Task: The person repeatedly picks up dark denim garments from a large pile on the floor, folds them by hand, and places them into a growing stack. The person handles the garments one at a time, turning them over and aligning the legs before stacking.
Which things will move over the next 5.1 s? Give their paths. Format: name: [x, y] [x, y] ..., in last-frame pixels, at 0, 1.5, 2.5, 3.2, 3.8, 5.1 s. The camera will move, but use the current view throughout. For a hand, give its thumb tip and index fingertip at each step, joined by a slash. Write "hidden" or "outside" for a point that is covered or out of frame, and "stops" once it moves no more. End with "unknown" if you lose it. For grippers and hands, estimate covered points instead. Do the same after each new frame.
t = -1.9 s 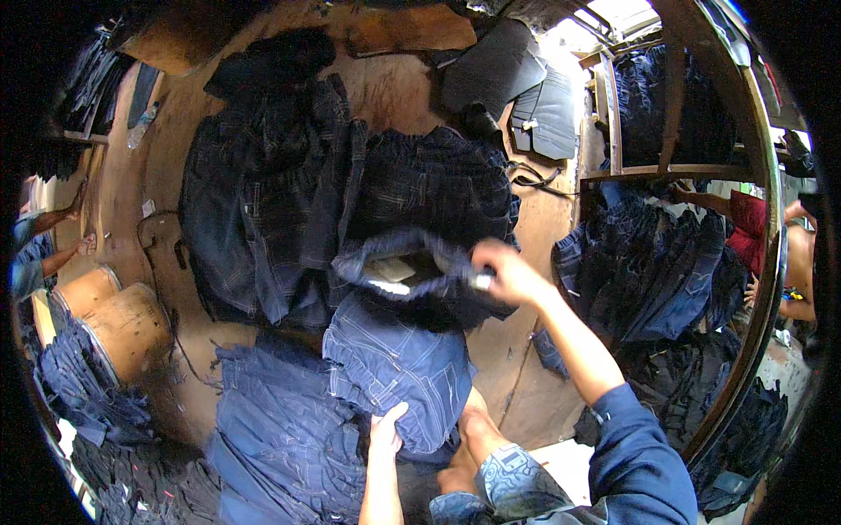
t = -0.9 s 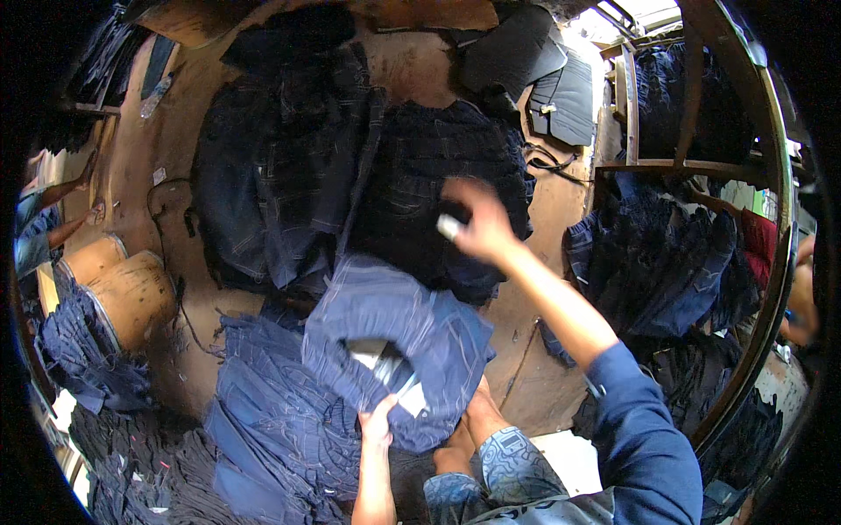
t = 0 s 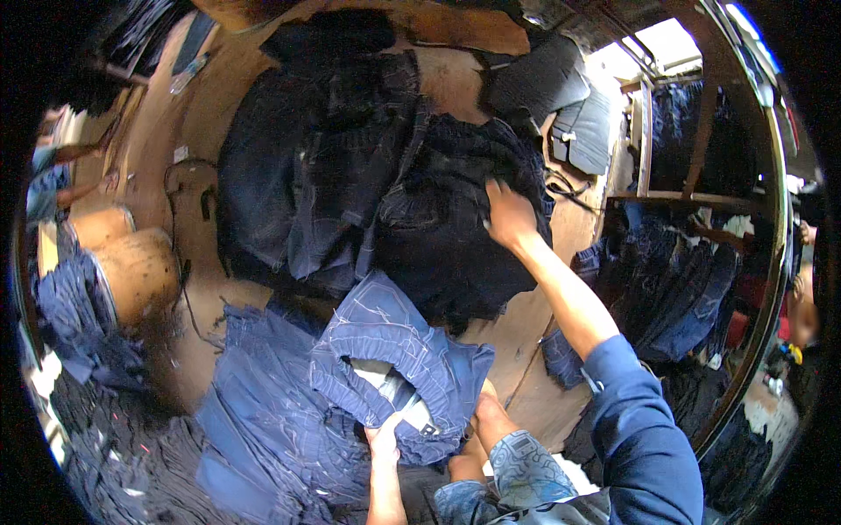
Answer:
bunch of denim shorts: [397, 370] [413, 441] hidden hidden hidden hidden
bunch of denim shorts: hidden hidden [437, 305] [423, 350] [404, 359] [407, 451]
dark denim shorts: hidden hidden [492, 187] [492, 187] [466, 229] hidden
left hand: [399, 415]/[382, 399] [470, 455]/[458, 445] [428, 328]/[416, 313] [425, 395]/[408, 377] [414, 397]/[399, 383] [472, 461]/[453, 454]
right hand: [491, 223]/[494, 188] [465, 283]/[476, 255] [481, 212]/[495, 176] [489, 185]/[493, 140] [478, 196]/[476, 180] [441, 454]/[442, 431]

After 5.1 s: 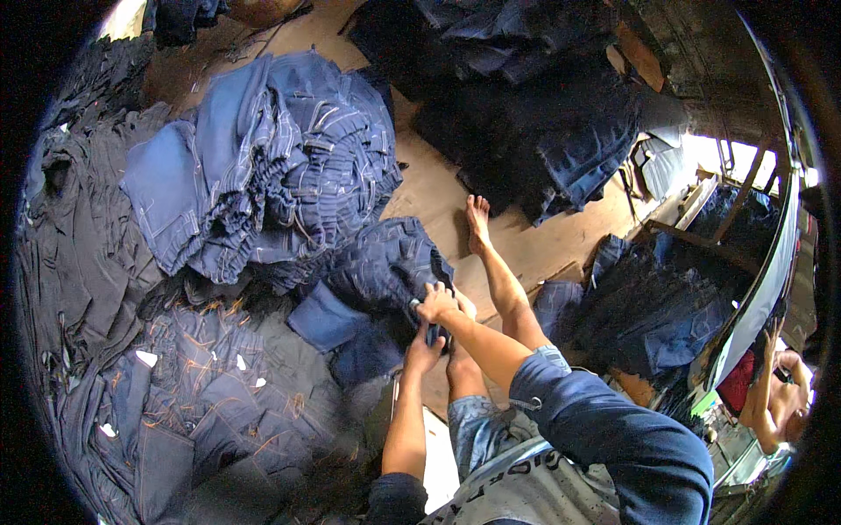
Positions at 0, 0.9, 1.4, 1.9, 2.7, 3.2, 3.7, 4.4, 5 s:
bunch of denim shorts: hidden [561, 123] [542, 143] [488, 174] [479, 202] [459, 183] [451, 194] [338, 401] [377, 293]
dark denim shorts: hidden hidden hidden hidden [596, 108] [613, 143] [573, 117] hidden hidden
left hand: [439, 336]/[420, 320] [485, 172]/[478, 171] [580, 131]/[565, 123] [524, 171]/[506, 161] [492, 191]/[476, 179] [474, 178]/[462, 166] [464, 194]/[451, 182] [336, 509]/[304, 503] [439, 331]/[414, 318]
right hand: [412, 307]/[424, 285] [621, 123]/[635, 133] [599, 137]/[596, 131] [591, 144]/[598, 141] [611, 91]/[611, 67] [581, 150]/[580, 144] [562, 147]/[575, 146] [401, 492]/[394, 482] [483, 231]/[491, 230]

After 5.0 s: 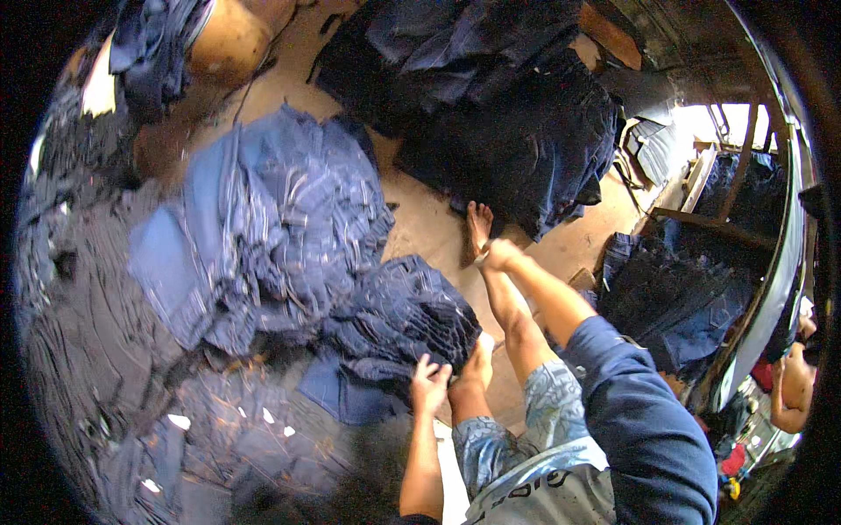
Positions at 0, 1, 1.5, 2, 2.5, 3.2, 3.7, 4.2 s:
bunch of denim shorts: hidden [528, 142] [512, 167] [452, 210] [451, 204] [458, 199] [484, 185] [471, 223]
dark denim shorts: hidden hidden [574, 110] [525, 123] [512, 129] [539, 134] hidden hidden
left hand: [447, 367]/[424, 356] [531, 147]/[524, 137] [522, 189]/[511, 178] [451, 230]/[433, 218] [453, 230]/[436, 214] [463, 224]/[449, 205] [459, 213]/[460, 221] [430, 262]/[420, 251]
right hand: [479, 261]/[488, 257] [580, 114]/[600, 108] [553, 200]/[549, 186] [536, 121]/[537, 114] [542, 148]/[539, 146] [578, 120]/[587, 125] [498, 272]/[496, 266] [504, 90]/[514, 85]

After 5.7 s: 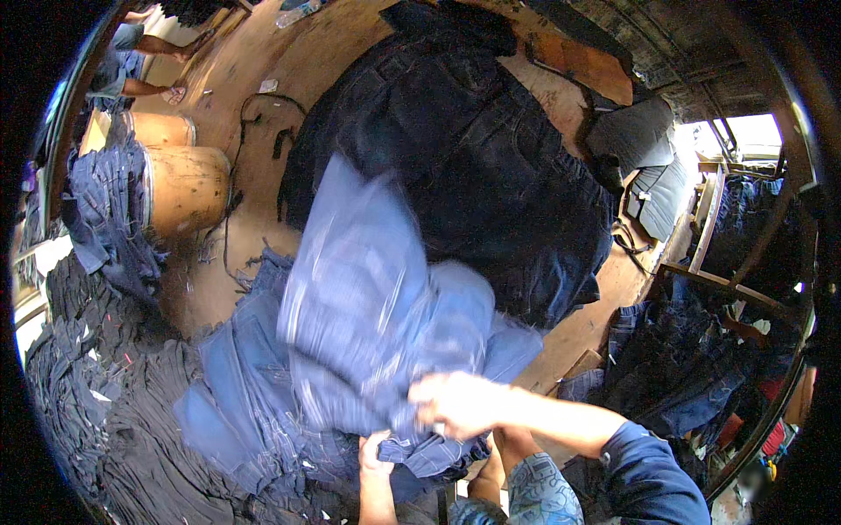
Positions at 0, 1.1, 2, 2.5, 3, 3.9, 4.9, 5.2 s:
bunch of denim shorts: [407, 348] [388, 464] hidden hidden hidden hidden hidden hidden
bunch of denim shorts: hidden hidden hidden [402, 201] [389, 172] [351, 288] [356, 293] [357, 331]
dark denim shorts: hidden hidden hidden hidden hidden hidden [392, 108] [418, 141]
left hand: [381, 429]/[384, 431] [440, 476]/[429, 485] [436, 389]/[436, 381] [395, 221]/[387, 206] [383, 209]/[384, 200] [338, 324]/[326, 308] [340, 347]/[341, 330] [321, 390]/[326, 387]
right hand: [436, 422]/[427, 411] [473, 468]/[477, 460] [532, 133]/[563, 155] [420, 259]/[419, 232] [415, 245]/[412, 236] [507, 149]/[521, 152] [395, 351]/[378, 333] [495, 122]/[536, 127]

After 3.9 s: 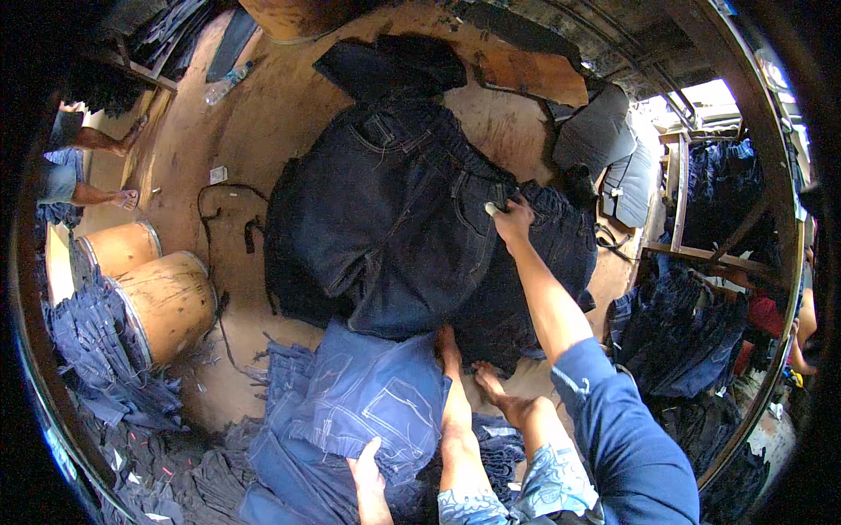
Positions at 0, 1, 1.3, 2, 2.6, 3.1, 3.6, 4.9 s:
bunch of denim shorts: [374, 400] [398, 430] [396, 436] [379, 422] [396, 468] outside outside hidden
dark denim shorts: hidden [375, 240] [392, 228] [396, 220] [313, 407] hidden hidden hidden
left hand: [379, 441]/[357, 425] [400, 473]/[389, 453] [388, 498]/[389, 493] [370, 482]/[366, 475] [401, 497]/[386, 483] outside outside [426, 490]/[419, 482]
right hand: [489, 206]/[502, 203] [459, 471]/[438, 462] [470, 181]/[513, 171] [460, 181]/[473, 169] [409, 428]/[408, 425] outside outside [412, 142]/[459, 114]

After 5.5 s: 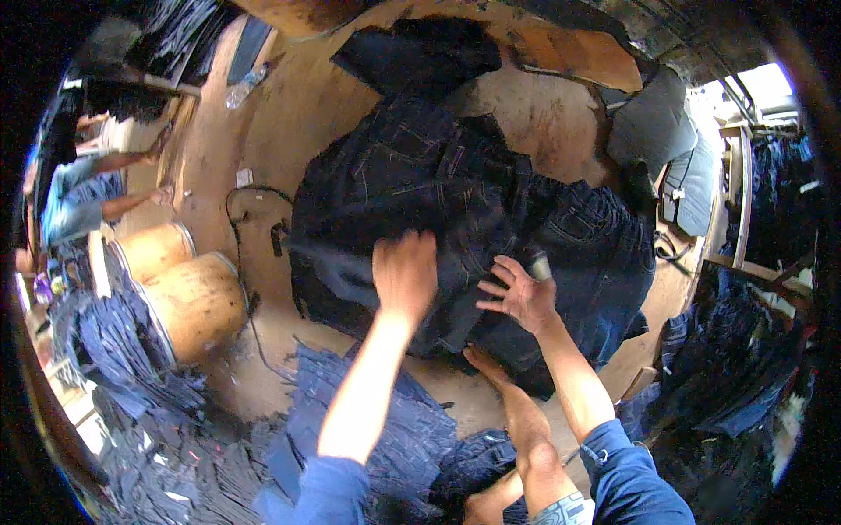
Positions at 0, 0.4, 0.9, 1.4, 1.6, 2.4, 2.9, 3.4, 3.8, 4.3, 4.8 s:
bunch of denim shorts: [401, 249] [365, 308] [383, 346] [354, 325] [364, 377] [377, 393] [375, 427] [365, 424] [377, 422] [421, 421] [414, 428]
dark denim shorts: hidden [433, 209] [409, 207] hidden hidden hidden hidden hidden hidden hidden hidden
dark denim shorts: hidden hidden hidden [365, 191] [365, 191] [347, 234] [394, 284] [290, 365] hidden hidden hidden
dark denim shorts: hidden hidden hidden hidden hidden hidden hidden hidden [402, 228] [402, 228] [410, 261]
left hand: [432, 263]/[428, 245] [402, 360]/[380, 325] [357, 370]/[353, 356] [343, 389]/[335, 367] [339, 440]/[341, 425] [361, 448]/[354, 431] [361, 468]/[358, 454] [349, 459]/[348, 450] [372, 448]/[366, 437] [393, 485]/[395, 481] [389, 481]/[387, 469]
right hand: [516, 273]/[493, 270] [426, 383]/[395, 350] [461, 184]/[497, 163] [389, 443]/[352, 413] [459, 211]/[500, 186] [385, 244]/[392, 219] [443, 252]/[468, 244] [380, 433]/[373, 424] [398, 501]/[378, 494] [470, 138]/[508, 121] [430, 233]/[453, 212]

